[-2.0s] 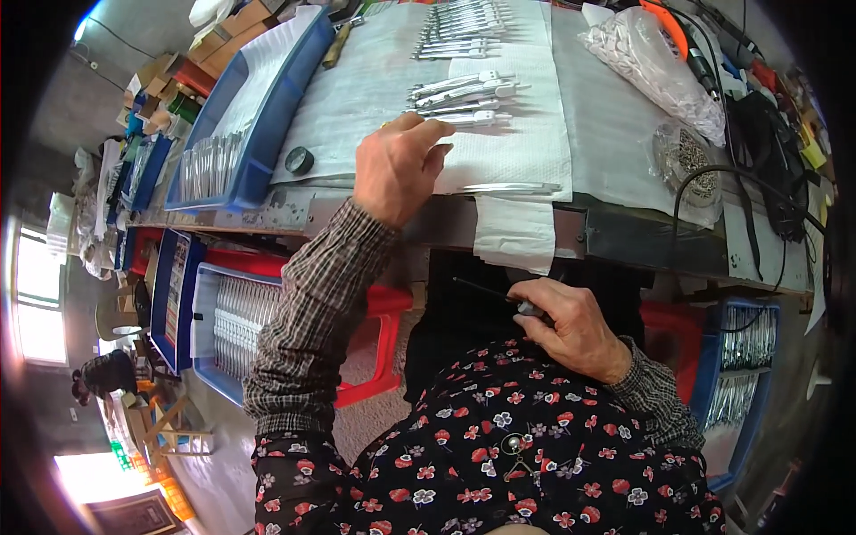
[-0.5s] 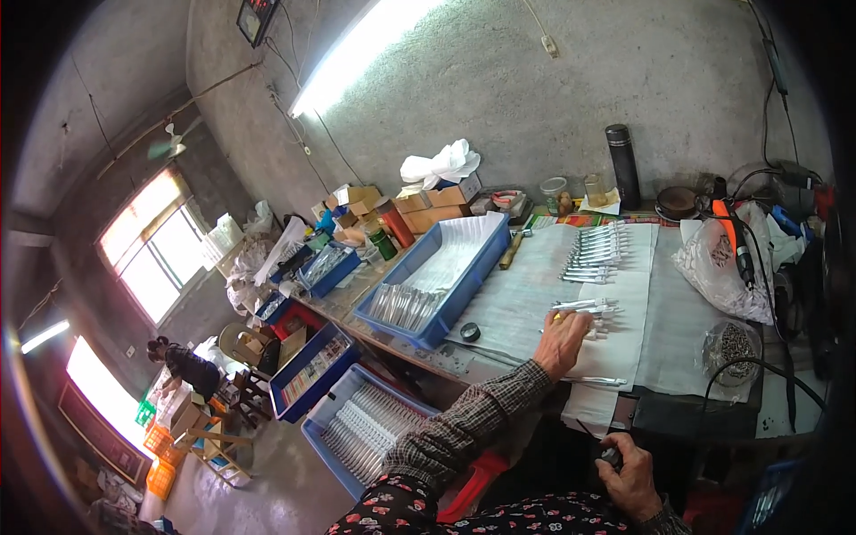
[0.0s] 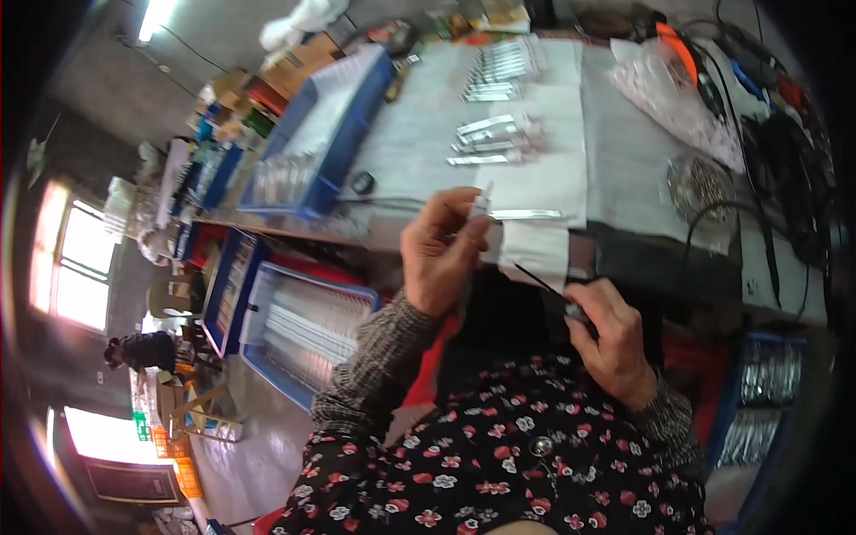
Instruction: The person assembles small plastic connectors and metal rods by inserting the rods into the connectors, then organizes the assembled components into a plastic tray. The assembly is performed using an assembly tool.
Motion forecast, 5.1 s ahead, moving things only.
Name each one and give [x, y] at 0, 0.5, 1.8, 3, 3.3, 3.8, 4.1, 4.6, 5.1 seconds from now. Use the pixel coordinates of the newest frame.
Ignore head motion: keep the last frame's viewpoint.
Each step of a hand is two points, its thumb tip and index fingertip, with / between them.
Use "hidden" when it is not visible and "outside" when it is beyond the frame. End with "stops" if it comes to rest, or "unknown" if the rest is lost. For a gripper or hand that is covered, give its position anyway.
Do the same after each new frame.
screwdriver with black shaft and grey handle: [564, 301] [546, 314] [532, 312] [524, 322] [523, 328] [524, 335] [521, 324] [532, 334] [534, 326]
metal compass with white plastic head: [479, 211] [479, 273] [477, 281] [474, 298] [476, 301] [478, 308] [476, 302] [485, 309] [486, 298]
left hand: [482, 224]/[478, 197] [484, 282]/[483, 266] [483, 295]/[477, 283] [474, 308]/[470, 302] [473, 314]/[469, 310] [474, 320]/[472, 313] [472, 313]/[472, 304] [480, 320]/[476, 318] [484, 311]/[481, 301]
right hand: [575, 320]/[569, 293] [559, 327]/[546, 297] [547, 332]/[535, 302] [533, 345]/[530, 322] [533, 347]/[534, 329] [527, 348]/[529, 347] [532, 346]/[531, 322] [533, 344]/[536, 336] [542, 337]/[535, 317]

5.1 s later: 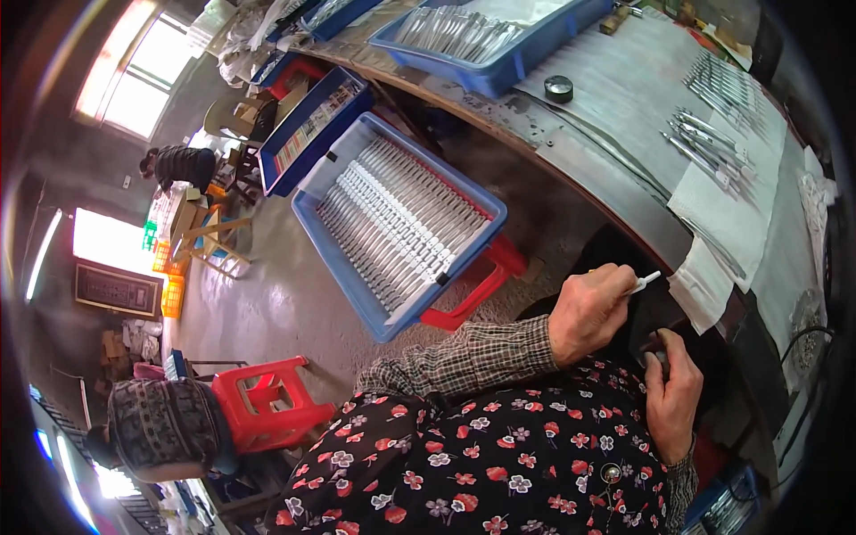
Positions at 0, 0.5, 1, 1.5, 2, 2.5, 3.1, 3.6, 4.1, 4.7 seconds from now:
metal compass with white plastic head: [634, 286] [621, 278] [622, 283] [621, 278] [623, 280] [617, 285] [618, 286] [620, 299] [627, 293] [617, 299]
left hand: [623, 296]/[630, 286] [619, 290]/[622, 281] [622, 294]/[622, 280] [614, 291]/[621, 278] [610, 293]/[615, 284] [606, 295]/[611, 287] [608, 298]/[610, 291] [608, 307]/[612, 300] [616, 303]/[620, 291] [605, 310]/[609, 297]
right hand: [653, 355]/[659, 332] [645, 354]/[656, 328] [644, 356]/[659, 331] [645, 354]/[656, 327] [650, 357]/[658, 345] [635, 360]/[639, 348] [639, 357]/[646, 351] [637, 357]/[637, 353] [647, 355]/[654, 331] [640, 356]/[641, 355]

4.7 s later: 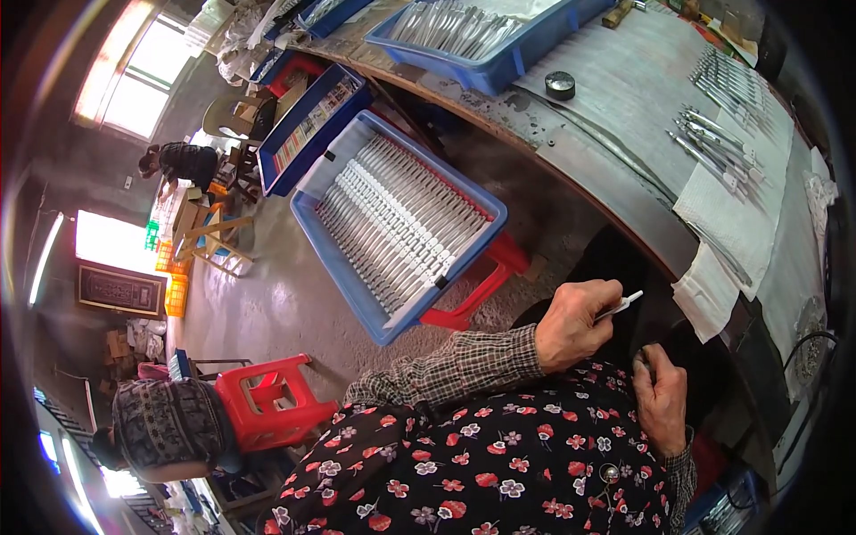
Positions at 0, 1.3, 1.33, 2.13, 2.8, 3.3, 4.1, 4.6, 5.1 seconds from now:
metal compass with white plastic head: [618, 306] [600, 305] [599, 303] [405, 258] [417, 278] stops
left hand: [606, 318]/[609, 305] [592, 316]/[596, 304] [592, 314]/[595, 302] [415, 252]/[410, 250] [421, 283]/[424, 272] [421, 285]/[424, 273] [417, 285]/[423, 275] [415, 285]/[425, 272] [413, 276]/[422, 263]
right hand: [640, 363]/[641, 362] [626, 361]/[625, 371] [626, 360]/[625, 371] [624, 356]/[622, 355] [627, 350]/[627, 351] [626, 349]/[627, 351] [629, 350]/[628, 352] [628, 351]/[629, 351] [628, 358]/[628, 355]

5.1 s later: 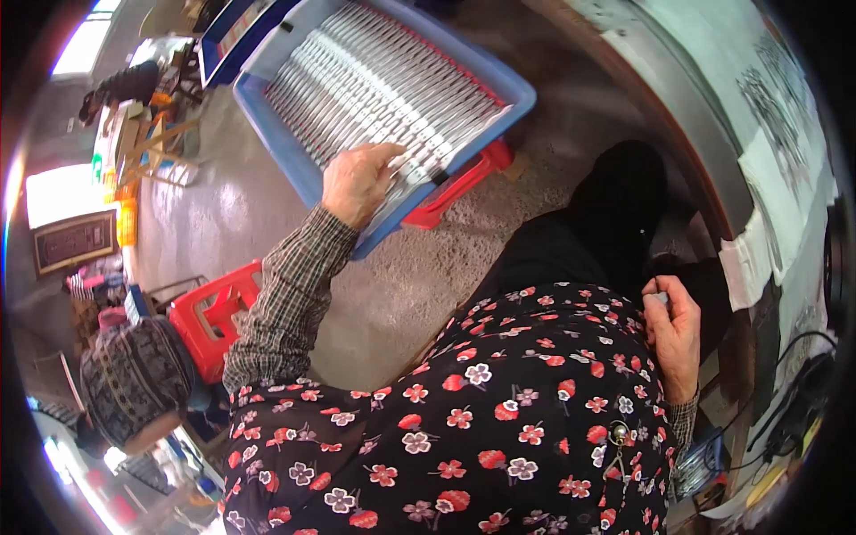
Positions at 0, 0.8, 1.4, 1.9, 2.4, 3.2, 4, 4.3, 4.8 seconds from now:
screwdriver with black shaft and grey handle: [657, 286] [690, 306] [688, 309] [685, 311] [696, 317] [717, 314] [707, 307] stops
metal compass with white plastic head: hidden [765, 108] [765, 108] [765, 120] [783, 117] [682, 175] [657, 209] stops
left hand: [389, 168]/[401, 151] [697, 130]/[711, 126] [782, 147]/[792, 152] [785, 152]/[794, 154] unknown
right hand: [646, 297]/[645, 293] [681, 322]/[686, 308] [679, 325]/[687, 311] [676, 327]/[685, 312] [683, 333]/[696, 318] [704, 334]/[728, 316] [695, 335]/[723, 307] stops

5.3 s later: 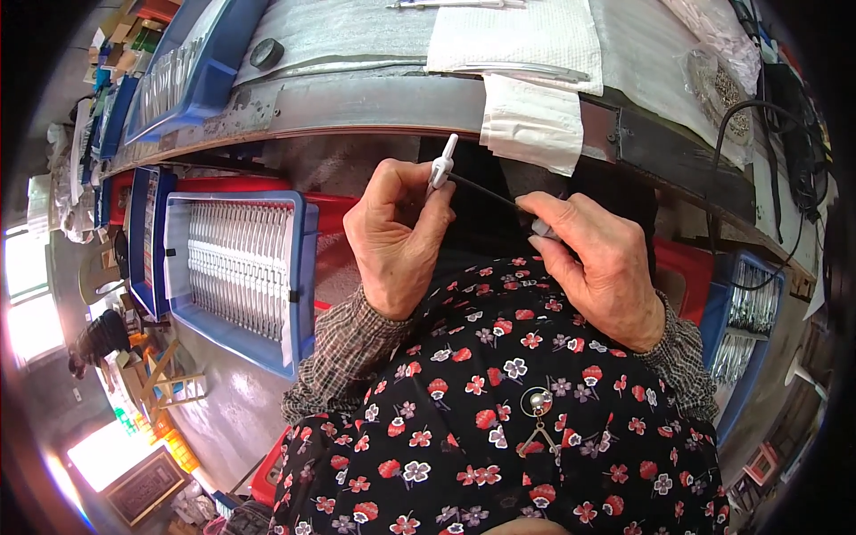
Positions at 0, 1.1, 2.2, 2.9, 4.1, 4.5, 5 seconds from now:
screwdriver with black shaft and grey handle: [520, 210] [511, 222] [519, 228] [509, 230] [501, 212] [500, 212] [502, 206]
metal compass with white plastic head: [440, 175] [439, 185] [448, 187] [445, 195] [429, 186] stops
left hand: [449, 190]/[439, 178] [434, 202]/[432, 197] [440, 205]/[438, 196] [438, 214]/[435, 209] [434, 202]/[431, 187] stops
right hand: [538, 241]/[527, 201] [523, 238]/[525, 227] [523, 247]/[520, 229] [519, 244]/[525, 235] [522, 243]/[509, 204] [522, 240]/[506, 203] [528, 231]/[514, 195]

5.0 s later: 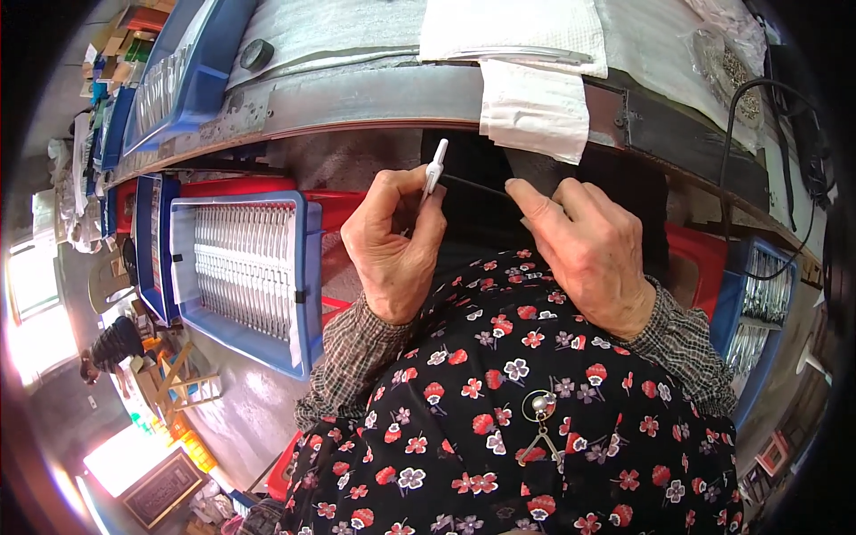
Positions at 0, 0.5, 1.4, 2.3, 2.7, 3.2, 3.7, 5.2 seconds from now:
screwdriver with black shaft and grey handle: [511, 198] [510, 215] [507, 218] [506, 223] [508, 222] [502, 207] [504, 218] [502, 199]
metal compass with white plastic head: [432, 178] [436, 182] [437, 189] [438, 194] [441, 193] [432, 185] [430, 188] [428, 179]
left hand: [436, 194]/[432, 181] [434, 200]/[430, 193] [434, 208]/[428, 203] [435, 210]/[432, 204] [438, 208]/[436, 200] [432, 201]/[430, 188] [429, 206]/[427, 197] [430, 196]/[427, 184]
right hand: [538, 223]/[522, 187] [518, 230]/[525, 228] [514, 233]/[523, 226] [504, 233]/[512, 243] [506, 232]/[518, 253] [517, 234]/[507, 205] [509, 232]/[508, 229] [524, 224]/[518, 199]

